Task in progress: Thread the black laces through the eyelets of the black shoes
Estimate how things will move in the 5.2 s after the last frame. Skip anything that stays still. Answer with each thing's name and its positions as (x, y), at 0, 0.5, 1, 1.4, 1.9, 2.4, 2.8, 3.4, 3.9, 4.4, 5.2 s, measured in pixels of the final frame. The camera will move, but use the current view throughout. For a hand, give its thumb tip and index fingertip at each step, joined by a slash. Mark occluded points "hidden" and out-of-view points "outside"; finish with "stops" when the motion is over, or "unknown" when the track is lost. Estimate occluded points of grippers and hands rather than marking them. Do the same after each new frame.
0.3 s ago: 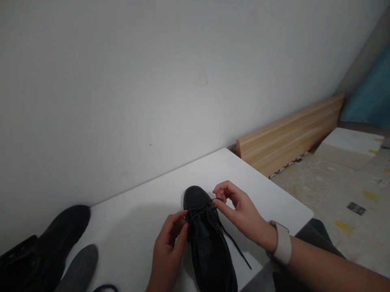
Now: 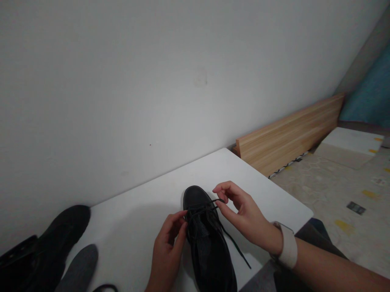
black leather shoe: (209, 242) (208, 243) (207, 246) (205, 248) (206, 249) (206, 249) (206, 249) stops
black shoelace: (211, 209) (212, 208) (218, 203) (200, 220) (199, 221) (199, 223) (180, 225) (174, 235) (173, 242) (205, 228) (207, 222)
left hand: (188, 223)/(189, 214) (188, 219)/(187, 217) (188, 220)/(188, 216) (188, 219)/(188, 220) (189, 223)/(186, 228) (185, 224)/(180, 224) (157, 216)/(157, 209) (147, 243)/(150, 235) (134, 268)/outside (185, 222)/(182, 226) (190, 228)/(191, 233)
right hand: (218, 200)/(214, 194) (228, 197)/(217, 197) (253, 184)/(248, 178) (214, 226)/(209, 216) (226, 248)/(208, 222) (227, 258)/(211, 225) (228, 257)/(211, 227) (217, 236)/(212, 228) (218, 228)/(218, 243) (213, 216)/(208, 214) (213, 204)/(212, 205)

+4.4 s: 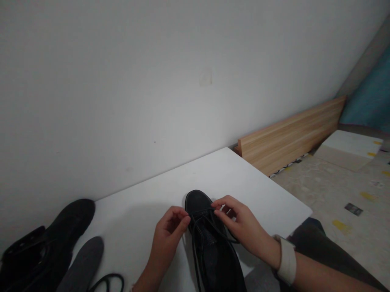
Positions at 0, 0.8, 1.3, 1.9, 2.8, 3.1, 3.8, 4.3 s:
black shoelace: (208, 222) (211, 216) (221, 202) (229, 197) (229, 190) (236, 191) (217, 189) (217, 194)
left hand: (190, 216)/(187, 220) (194, 222)/(195, 226) (194, 222)/(196, 226) (193, 221)/(195, 226) (194, 221)/(196, 226) (194, 222)/(196, 225) (195, 224)/(197, 223) (197, 226)/(199, 220)
right hand: (216, 211)/(211, 209) (217, 199)/(216, 200) (251, 165)/(255, 168) (274, 154)/(278, 157) (226, 186)/(222, 186) (211, 196)/(203, 194) (214, 188)/(212, 190) (210, 191)/(207, 195)

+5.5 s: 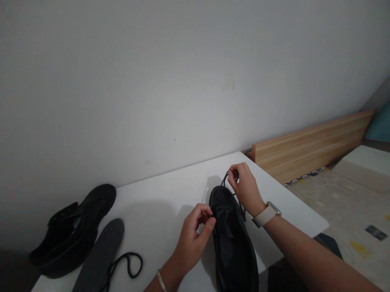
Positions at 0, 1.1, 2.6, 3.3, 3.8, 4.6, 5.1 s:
black leather shoe: (233, 241) (241, 253) (232, 244) (243, 242) (250, 241) (232, 229) (234, 228)
black shoelace: (232, 181) (208, 212) hidden (116, 251) stops
left hand: (213, 217)/(213, 218) (229, 225)/(222, 221) unknown
right hand: (230, 173)/(229, 174) (212, 207)/(213, 204) (238, 233)/(230, 202) (253, 233)/(234, 205) (253, 217)/(244, 202) (236, 250)/(234, 259) (238, 251)/(236, 262)

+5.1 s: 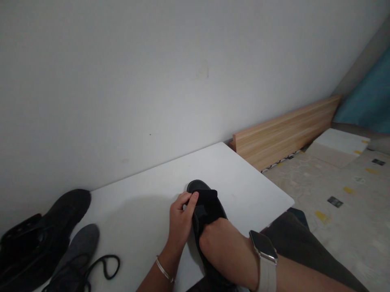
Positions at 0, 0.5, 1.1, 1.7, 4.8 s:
black leather shoe: (208, 218) (208, 218) (208, 216) (209, 227) (211, 239)
dark grey insole: hidden hidden hidden (221, 254) (94, 274)
left hand: (198, 193)/(197, 208) (197, 194)/(195, 209) (196, 195)/(196, 208) (196, 196)/(196, 208) (137, 291)/(143, 271)
right hand: (211, 239)/(210, 249) (210, 240)/(210, 250) (214, 247)/(212, 247) (217, 241)/(216, 233) (211, 217)/(201, 220)

